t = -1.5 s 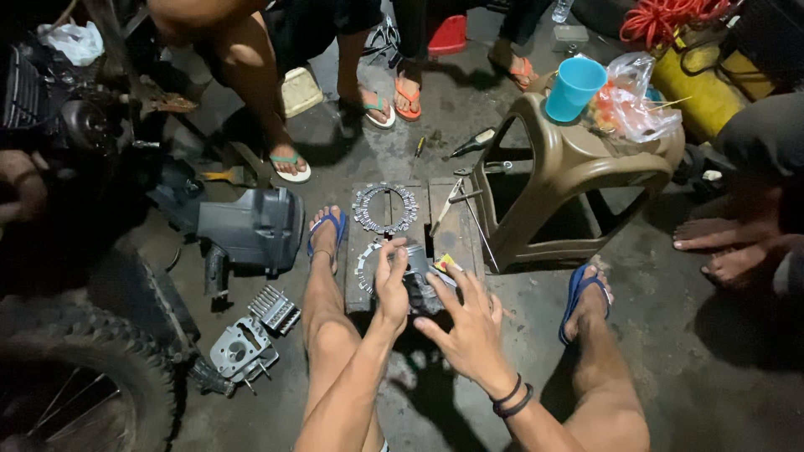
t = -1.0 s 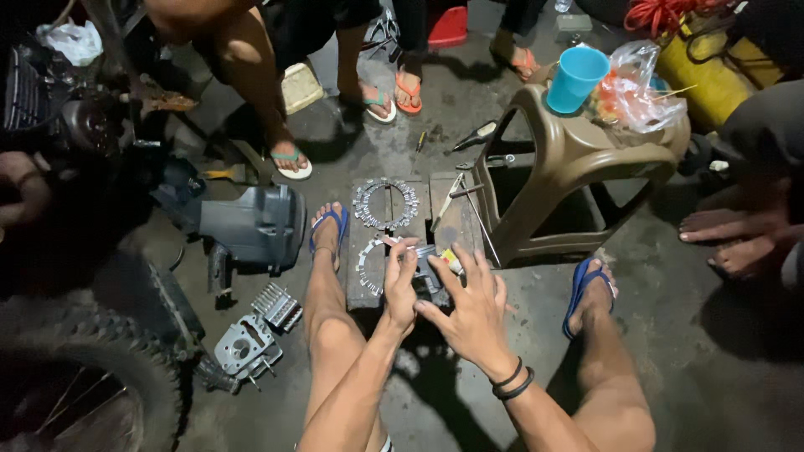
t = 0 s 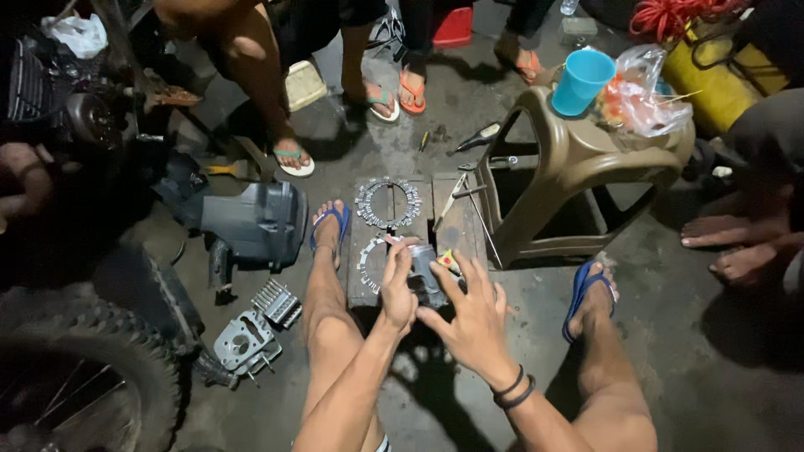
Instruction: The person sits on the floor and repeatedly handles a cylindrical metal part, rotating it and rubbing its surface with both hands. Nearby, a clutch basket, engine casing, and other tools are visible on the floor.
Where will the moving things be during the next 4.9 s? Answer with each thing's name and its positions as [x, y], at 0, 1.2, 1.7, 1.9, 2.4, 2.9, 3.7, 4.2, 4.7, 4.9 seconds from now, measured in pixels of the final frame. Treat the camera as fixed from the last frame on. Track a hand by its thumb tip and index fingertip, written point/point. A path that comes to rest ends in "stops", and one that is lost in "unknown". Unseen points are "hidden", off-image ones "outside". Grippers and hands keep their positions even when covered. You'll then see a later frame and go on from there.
silver metal piston: [423, 266] [414, 260] [420, 262] [409, 261] [409, 257] [420, 264] stops
left hand: [405, 250]/[418, 244] [392, 245]/[418, 238] [394, 246]/[426, 239] [383, 244]/[402, 239] [381, 242]/[410, 230] [392, 242]/[418, 235] [399, 243]/[444, 247] [398, 240]/[438, 247] [399, 241]/[432, 255] [400, 241]/[422, 240]
right hand: [419, 310]/[431, 265] [418, 315]/[429, 268] [420, 305]/[434, 257] [417, 320]/[429, 272] [448, 308]/[460, 266] [420, 321]/[432, 271] [421, 333]/[427, 286] [424, 323]/[428, 274] [415, 327]/[423, 276] [426, 316]/[435, 270]

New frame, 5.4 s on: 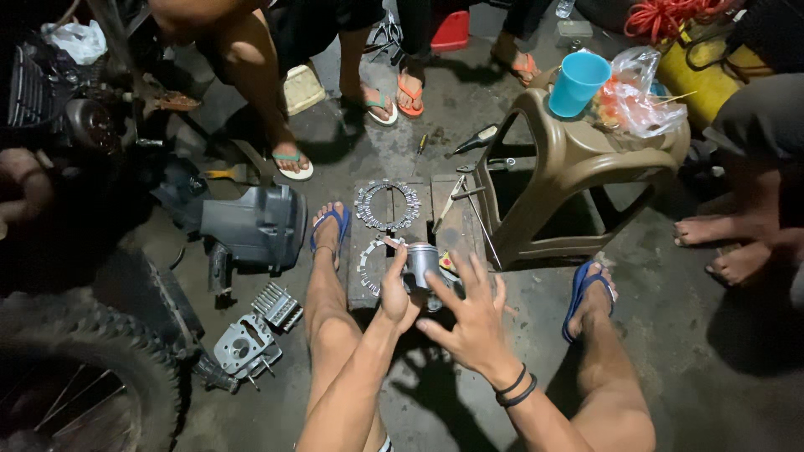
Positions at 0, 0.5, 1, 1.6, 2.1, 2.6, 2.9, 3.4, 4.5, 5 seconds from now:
silver metal piston: [423, 266] [434, 277] [432, 279] [435, 286] [436, 287] [436, 286] [435, 285] [433, 277] stops
left hand: [402, 247]/[423, 245] [416, 250]/[435, 253] [418, 252]/[443, 260] [429, 261]/[450, 259] [430, 262]/[448, 258] [431, 261]/[449, 265] [428, 257]/[447, 264] [423, 251]/[443, 258] [426, 252]/[441, 252] [425, 251]/[438, 250]
right hand: [417, 324]/[424, 277] [426, 322]/[433, 272] [430, 345]/[424, 297] [435, 335]/[432, 284] [432, 349]/[427, 295] [440, 332]/[439, 280] [442, 329]/[443, 278] [429, 342]/[426, 295] [431, 324]/[434, 281] [427, 322]/[428, 282]

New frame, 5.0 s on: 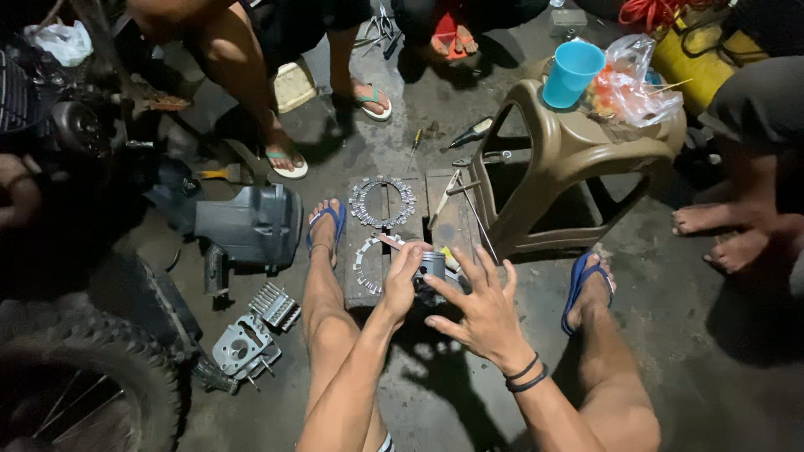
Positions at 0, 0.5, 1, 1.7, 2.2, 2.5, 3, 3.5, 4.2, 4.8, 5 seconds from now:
silver metal piston: [430, 272] [428, 274] [435, 282] [430, 276] [430, 276] [430, 276] [426, 274] [422, 261] [434, 259] stops
left hand: [420, 248]/[434, 246] [420, 248]/[435, 247] [428, 254]/[444, 254] [416, 247]/[439, 249] [415, 247]/[438, 248] [415, 244]/[443, 247] [404, 242]/[440, 244] [396, 239]/[427, 234] [437, 283]/[415, 242] [448, 289]/[429, 241] [439, 287]/[422, 241]
right hand: [424, 320]/[423, 279] [439, 317]/[438, 278] [439, 316]/[441, 275] [437, 316]/[438, 268] [434, 339]/[427, 288] [433, 325]/[430, 274] [424, 347]/[421, 294] [448, 337]/[456, 276] [431, 315]/[452, 263] [429, 308]/[446, 260] [425, 312]/[442, 264]

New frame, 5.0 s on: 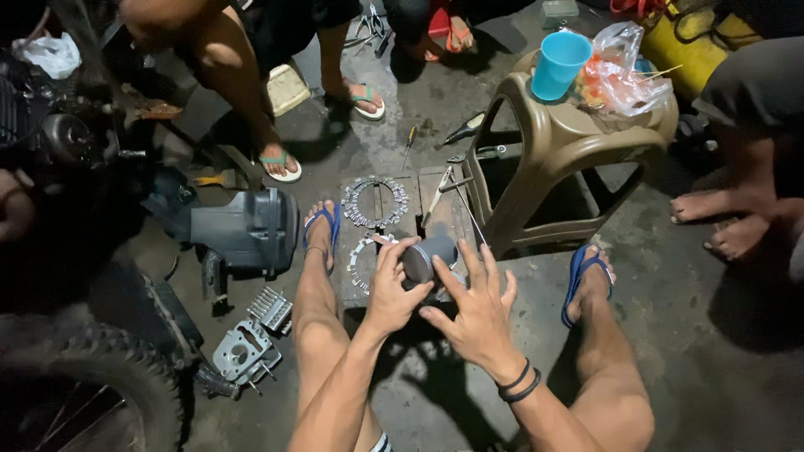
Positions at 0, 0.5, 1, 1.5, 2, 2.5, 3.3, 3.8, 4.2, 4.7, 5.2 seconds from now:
silver metal piston: [428, 259] [432, 263] [427, 260] [433, 267] [433, 267] [432, 264] [436, 275] stops
left hand: [433, 285]/[414, 240] [434, 288]/[420, 245] [423, 283]/[409, 247] [425, 283]/[418, 258] [426, 280]/[419, 256] [424, 277]/[416, 257] [433, 286]/[430, 265] stops
right hand: [419, 311]/[434, 262] [422, 306]/[431, 259] [425, 313]/[435, 265] [429, 314]/[436, 265] [428, 317]/[437, 266] [433, 316]/[437, 270] [441, 301]/[448, 255] [449, 302]/[454, 254] [452, 305]/[456, 256] [450, 300]/[458, 249] [448, 295]/[459, 244]

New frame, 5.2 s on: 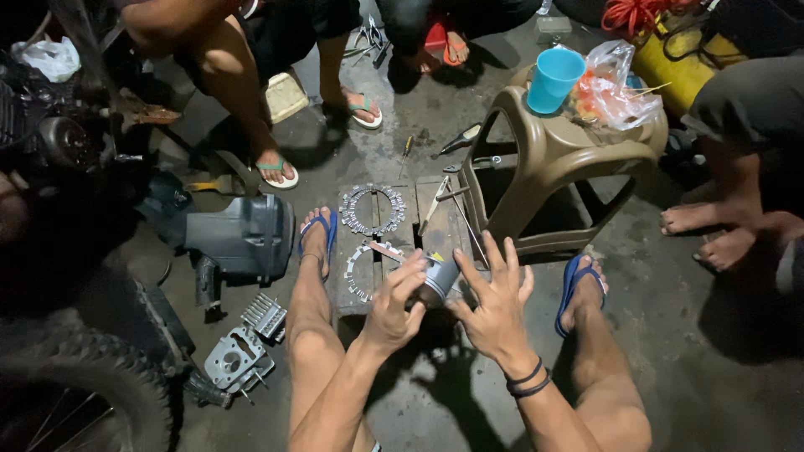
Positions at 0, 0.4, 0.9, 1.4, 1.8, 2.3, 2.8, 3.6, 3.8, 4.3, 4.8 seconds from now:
silver metal piston: [437, 281] [433, 280] [432, 281] [423, 279] [426, 275] [430, 271] [426, 269] [425, 265] [421, 261] stops
left hand: [428, 297]/[426, 275] [412, 292]/[420, 274] [428, 293]/[426, 273] [419, 286]/[413, 267] [421, 287]/[413, 266] [423, 286]/[415, 266] [423, 285]/[410, 260] [423, 289]/[402, 257] [418, 286]/[396, 254] [428, 286]/[394, 252] [429, 287]/[393, 250]
right hand: [445, 302]/[456, 252] [440, 318]/[443, 266] [436, 310]/[446, 255] [428, 318]/[439, 258] [430, 311]/[444, 253] [428, 323]/[430, 267] [426, 315]/[440, 258] [435, 301]/[446, 249] [413, 327]/[420, 269] [422, 303]/[433, 249] [427, 297]/[443, 246]

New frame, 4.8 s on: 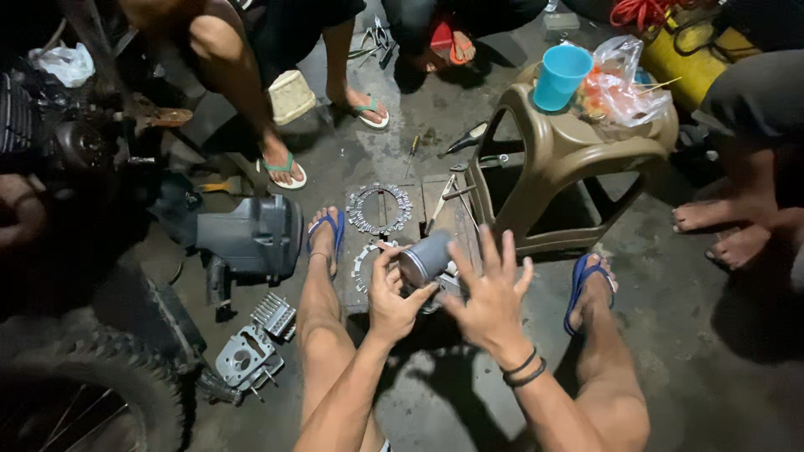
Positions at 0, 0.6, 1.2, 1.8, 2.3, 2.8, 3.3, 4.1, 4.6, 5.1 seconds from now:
silver metal piston: [426, 257] [429, 257] [429, 259] [428, 259] [429, 260] [429, 270] [434, 280] [433, 277] [428, 276] [440, 285]
left hand: [436, 286]/[399, 250] [435, 286]/[400, 248] [436, 287]/[402, 249] [433, 287]/[402, 250] [429, 287]/[402, 252] [422, 287]/[404, 254] [423, 292]/[415, 256] [427, 298]/[409, 258] [422, 296]/[405, 257] [435, 310]/[416, 261]
right hand: [434, 296]/[449, 245] [431, 301]/[442, 255] [436, 299]/[449, 253] [439, 298]/[452, 253] [432, 309]/[448, 257] [473, 294]/[472, 239] [477, 296]/[461, 246] [460, 285]/[469, 245] [483, 286]/[465, 254] [510, 291]/[464, 242]

